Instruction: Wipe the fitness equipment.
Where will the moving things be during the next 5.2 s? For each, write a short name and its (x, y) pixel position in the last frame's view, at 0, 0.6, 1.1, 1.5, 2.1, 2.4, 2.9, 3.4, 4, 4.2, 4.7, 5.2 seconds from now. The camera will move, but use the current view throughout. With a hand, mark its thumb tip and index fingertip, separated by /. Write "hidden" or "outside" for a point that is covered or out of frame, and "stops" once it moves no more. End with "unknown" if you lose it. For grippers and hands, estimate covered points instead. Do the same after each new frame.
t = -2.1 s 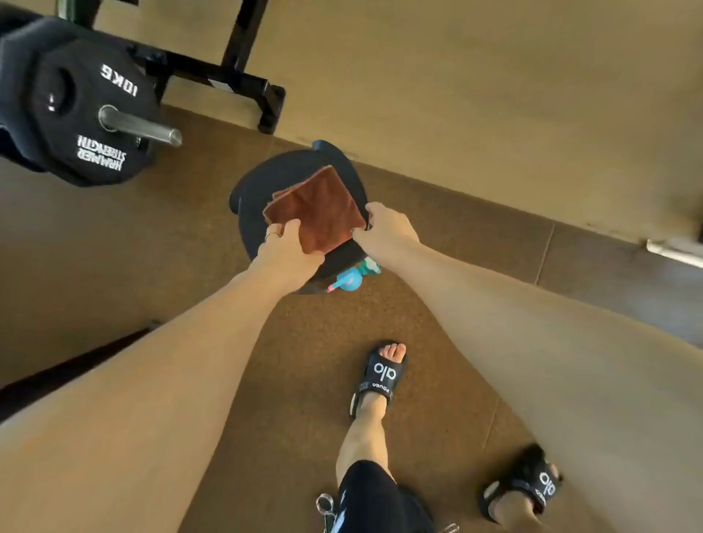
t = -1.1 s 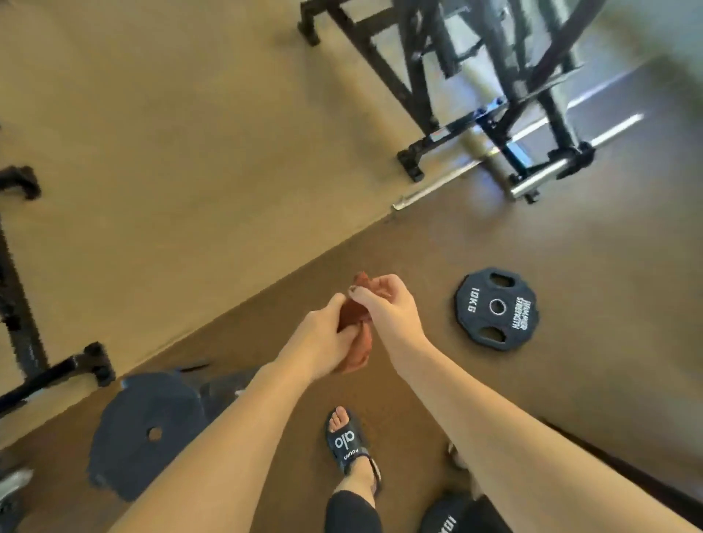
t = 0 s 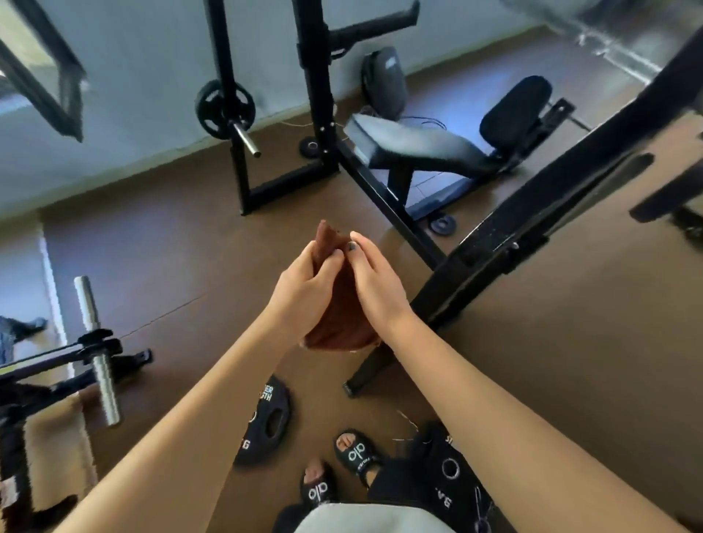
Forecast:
brown towel: (339, 297) (521, 215) (549, 175) (548, 168) (555, 161) (566, 160) (584, 142) (560, 116) (572, 125) (573, 127) (570, 130) (560, 135)
left hand: (339, 249)/(347, 243) (556, 159)/(558, 176) (596, 132)/(570, 140) (600, 124)/(577, 140) (607, 128)/(586, 126) (603, 140)/(591, 116) (632, 140)/(632, 95) (601, 86)/(621, 71) (650, 60)/(644, 79) (682, 33)/(685, 39) outside (643, 63)/(659, 50)
right hand: (351, 241)/(348, 229) (616, 204)/(608, 186) (639, 141)/(605, 152) (619, 135)/(600, 154) (639, 128)/(594, 154) (637, 130)/(593, 157) (634, 135)/(614, 154) (554, 118)/(598, 134) (565, 110)/(634, 116) (579, 105)/(647, 114) (618, 93)/(665, 114) (574, 107)/(647, 120)

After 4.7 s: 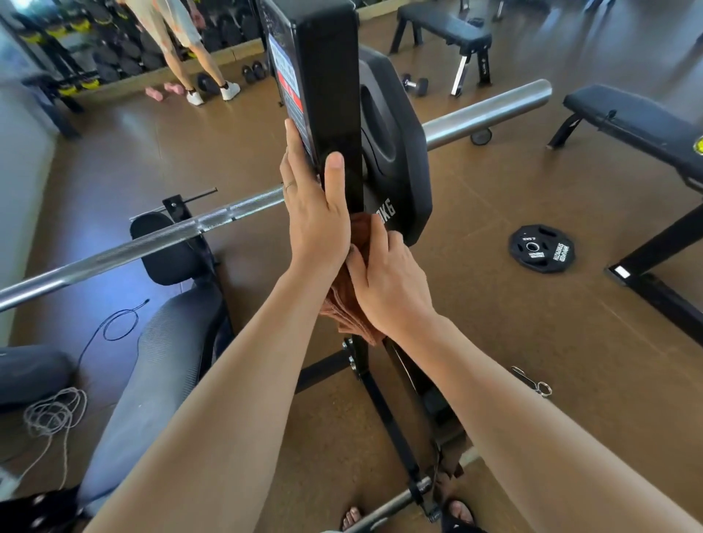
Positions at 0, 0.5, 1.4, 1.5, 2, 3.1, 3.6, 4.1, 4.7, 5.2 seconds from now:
brown towel: (354, 286) (364, 301) (409, 370) (403, 353) (415, 382) (400, 373) (408, 392) (394, 360) (417, 371) (414, 372)
left hand: (333, 152)/(290, 125) (330, 215)/(309, 192) (356, 242)/(350, 253) (356, 241)/(350, 252) (358, 242)/(356, 246) (357, 242)/(324, 238) (359, 243)/(328, 238) (359, 250)/(352, 258) (350, 254)/(343, 255) (352, 255)/(345, 254)
right hand: (348, 243)/(373, 212) (345, 282)/(381, 230) (439, 360)/(428, 338) (432, 318)/(411, 319) (450, 344)/(422, 348) (396, 376)/(413, 333) (408, 393)/(425, 360) (421, 343)/(420, 311) (452, 331)/(422, 352) (393, 369)/(434, 319)

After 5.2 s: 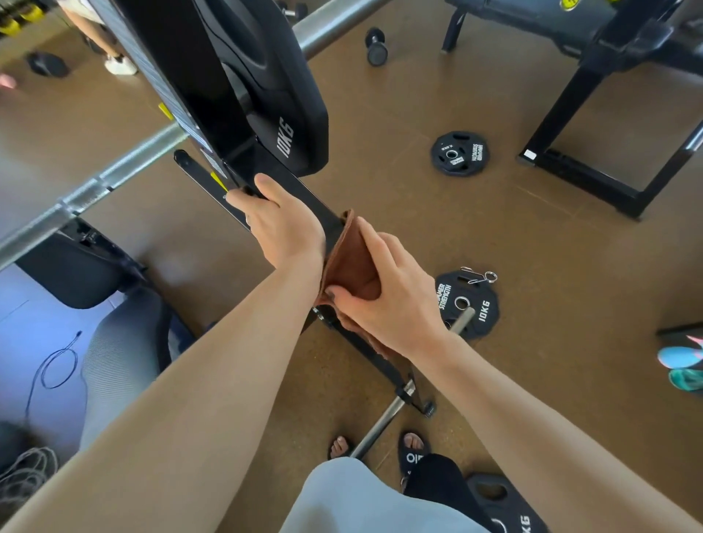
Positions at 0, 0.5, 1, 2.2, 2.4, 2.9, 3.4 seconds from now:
brown towel: (356, 277) (391, 328) (377, 306) (405, 358) (405, 360) (384, 309) (337, 269)
left hand: (256, 182)/(252, 187) (258, 181)/(254, 185) (256, 187)/(253, 190) (259, 189)/(269, 193) (259, 185)/(267, 186) (254, 181)/(259, 185) (253, 178)/(251, 189)
right hand: (334, 281)/(360, 220) (373, 332)/(412, 276) (361, 308)/(392, 260) (381, 357)/(411, 316) (386, 361)/(413, 322) (357, 319)/(383, 263) (294, 258)/(312, 209)

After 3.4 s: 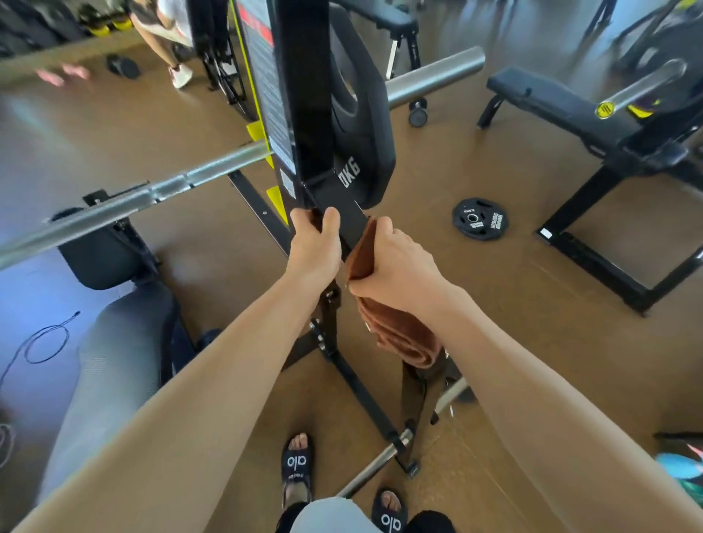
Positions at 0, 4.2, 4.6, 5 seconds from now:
brown towel: (384, 302) hidden (276, 117) (277, 35)

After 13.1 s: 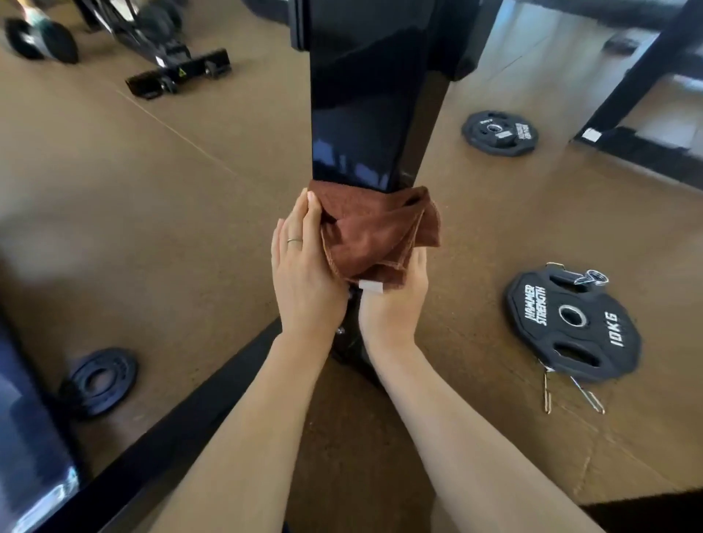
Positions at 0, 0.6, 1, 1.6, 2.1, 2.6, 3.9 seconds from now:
brown towel: (373, 233) (351, 286) (283, 303) (315, 254) (309, 243) (255, 336) (271, 331)
left hand: (350, 235)/(311, 197) (351, 298)/(340, 263) (270, 293)/(279, 283) (301, 335)/(293, 286) (284, 362)/(262, 329) (241, 403)/(225, 384) (246, 434)/(208, 363)
right hand: (376, 235)/(392, 220) (341, 296)/(353, 285) (294, 307)/(296, 268) (342, 268)/(302, 231) (336, 271)/(315, 225) (250, 353)/(257, 308) (278, 319)/(280, 300)

